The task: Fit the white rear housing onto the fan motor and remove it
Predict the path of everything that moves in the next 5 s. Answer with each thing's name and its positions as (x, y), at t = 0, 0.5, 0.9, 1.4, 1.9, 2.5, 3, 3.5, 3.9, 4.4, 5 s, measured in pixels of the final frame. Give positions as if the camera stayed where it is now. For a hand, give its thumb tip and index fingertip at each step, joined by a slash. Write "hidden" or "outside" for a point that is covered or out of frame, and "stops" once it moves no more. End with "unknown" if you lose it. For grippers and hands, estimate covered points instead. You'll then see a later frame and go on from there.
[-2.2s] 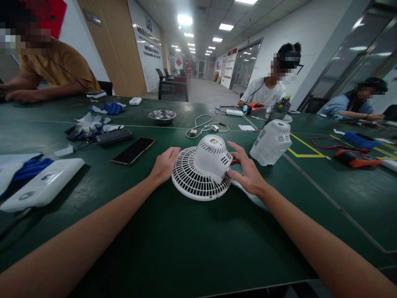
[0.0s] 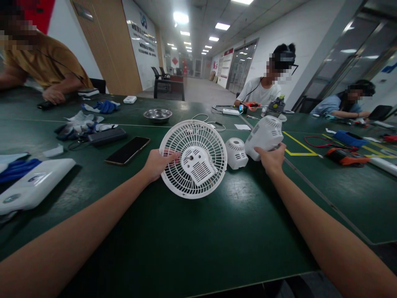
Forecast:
white fan grille with motor: (193, 160) (194, 159) (194, 159) (194, 159) (194, 160) (194, 160) (194, 160) (193, 158) (200, 154) (191, 173) (192, 175)
white vented rear housing: (236, 153) (236, 153) (247, 152) (254, 152) hidden hidden hidden hidden hidden hidden hidden
stack of white rear housings: (265, 137) (246, 132) (265, 130) (272, 134) (265, 141) stops
white vented rear housing: hidden hidden hidden hidden (279, 122) (229, 149) (227, 147) (227, 147) (227, 147) (227, 147) (223, 149)
left hand: (179, 154)/(177, 153) (180, 154)/(177, 153) (179, 155)/(177, 153) (179, 155)/(177, 153) (180, 155)/(177, 153) (179, 154)/(178, 153) (178, 154)/(177, 153) (177, 152)/(176, 153) (170, 141)/(175, 148) (173, 149)/(179, 153) (178, 153)/(181, 155)
right hand: (255, 148)/(276, 142) (235, 148)/(255, 137) (254, 144)/(276, 134) (269, 138)/(286, 133) (264, 139)/(293, 125) (225, 161)/(236, 153) (220, 157)/(218, 165) (214, 164)/(205, 167) (222, 162)/(226, 159) (208, 179)/(220, 166) (226, 162)/(235, 143)

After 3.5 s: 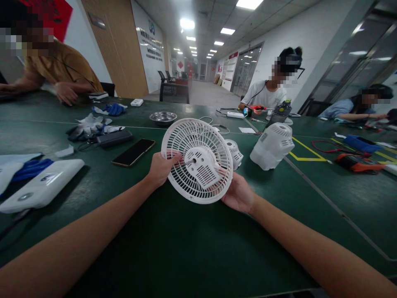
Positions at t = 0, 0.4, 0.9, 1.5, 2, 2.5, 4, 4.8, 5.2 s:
white fan grille with motor: (197, 161) (205, 157) (195, 177) (196, 178) (196, 178) (195, 183) (198, 193) (199, 190) (200, 188)
white vented rear housing: (234, 154) (234, 154) (234, 154) (229, 153) (230, 151) (207, 158) (206, 165) stops
left hand: (182, 155)/(180, 156) (175, 144)/(180, 151) (178, 152)/(184, 156) (183, 156)/(186, 158) (183, 156)/(186, 158) (184, 156)/(186, 152) (196, 179)/(199, 163) unknown
right hand: (219, 168)/(210, 171) (228, 167)/(231, 164) (213, 184)/(225, 170) (231, 166)/(240, 147) (243, 152)/(235, 154) (218, 176)/(227, 147) (212, 181)/(214, 149) (212, 182)/(215, 154) (214, 181)/(220, 148)

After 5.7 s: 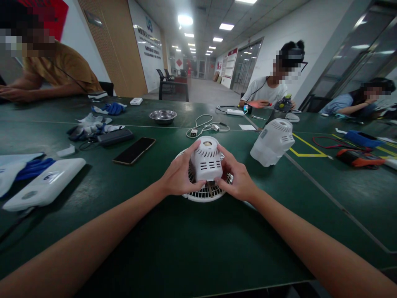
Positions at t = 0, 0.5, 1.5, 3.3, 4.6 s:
white fan grille with motor: (203, 187) (203, 187) (199, 176) (209, 159) (206, 158)
stack of white rear housings: (272, 142) (272, 142) (272, 142) (272, 142) (283, 131)
white vented rear housing: (208, 161) (207, 162) (212, 158) hidden (246, 153)
left hand: (204, 182)/(198, 140) (200, 192)/(200, 143) (181, 149)/(184, 150) (191, 161)/(187, 162) (188, 159)/(186, 161)

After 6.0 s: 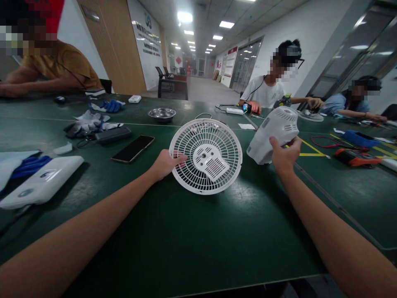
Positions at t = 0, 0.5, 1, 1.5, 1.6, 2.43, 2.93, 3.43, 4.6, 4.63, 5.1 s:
stack of white rear housings: (274, 134) (276, 134) (267, 143) (267, 143) (267, 143) (267, 143) (266, 140) (271, 139) stops
white vented rear housing: hidden hidden (288, 120) (240, 146) (238, 149) (229, 148) stops
right hand: (271, 138)/(288, 134) (276, 137)/(295, 129) (276, 136)/(303, 126) (235, 153)/(245, 140) (231, 155)/(241, 144) (261, 143)/(279, 129) (260, 146)/(276, 141) (270, 147)/(294, 135) (232, 154)/(234, 147) (231, 154)/(232, 150) (225, 156)/(212, 158)

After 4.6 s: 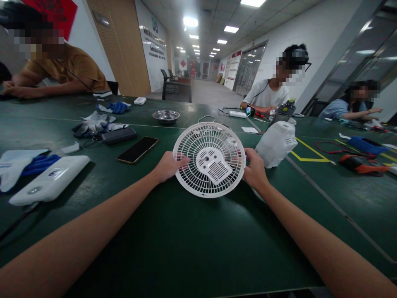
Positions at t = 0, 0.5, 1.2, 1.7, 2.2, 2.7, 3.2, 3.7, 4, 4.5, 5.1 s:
white fan grille with motor: (209, 160) (209, 160) (200, 175) (202, 176) (203, 176) (201, 182) (202, 187) (202, 194) stops
white vented rear housing: (233, 153) (233, 153) (233, 153) (233, 153) (236, 147) (213, 156) (213, 161) (210, 163) stops
left hand: (190, 160)/(189, 162) (189, 157)/(188, 161) (178, 144)/(183, 157) (185, 152)/(184, 162) (186, 152)/(185, 163) (184, 153)/(184, 157) (198, 172)/(198, 157) (199, 181)/(200, 162) (200, 180)/(201, 162) (200, 181)/(201, 162) (203, 178)/(202, 164)
right hand: (234, 158)/(235, 153) (228, 160)/(215, 162) (218, 181)/(225, 156) (237, 160)/(242, 145) (247, 149)/(242, 151) (223, 174)/(232, 148) (219, 180)/(225, 147) (218, 183)/(222, 149) (218, 181)/(221, 148) (219, 181)/(221, 148) (215, 179)/(220, 148)

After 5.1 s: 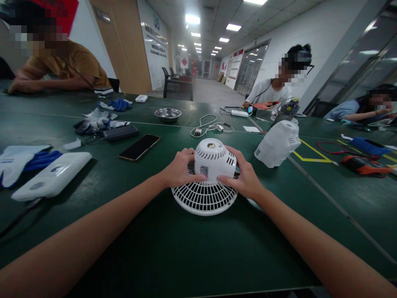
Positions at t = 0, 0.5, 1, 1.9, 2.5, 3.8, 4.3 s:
white fan grille with motor: (204, 192) (204, 192) (207, 188) (209, 191) (209, 191) (203, 175) (210, 159)
white vented rear housing: (214, 161) (215, 162) (214, 163) (213, 163) (214, 165) (221, 155) (227, 160)
left hand: (206, 177)/(205, 162) (205, 182)/(206, 161) (201, 171)/(206, 143) (205, 188)/(205, 141) (203, 195)/(204, 145) (178, 142)/(186, 143) (193, 153)/(195, 153)
right hand: (218, 178)/(224, 146) (218, 180)/(224, 147) (224, 183)/(230, 148) (219, 189)/(224, 147) (221, 191)/(223, 151) (222, 178)/(234, 142) (231, 160)/(222, 164)

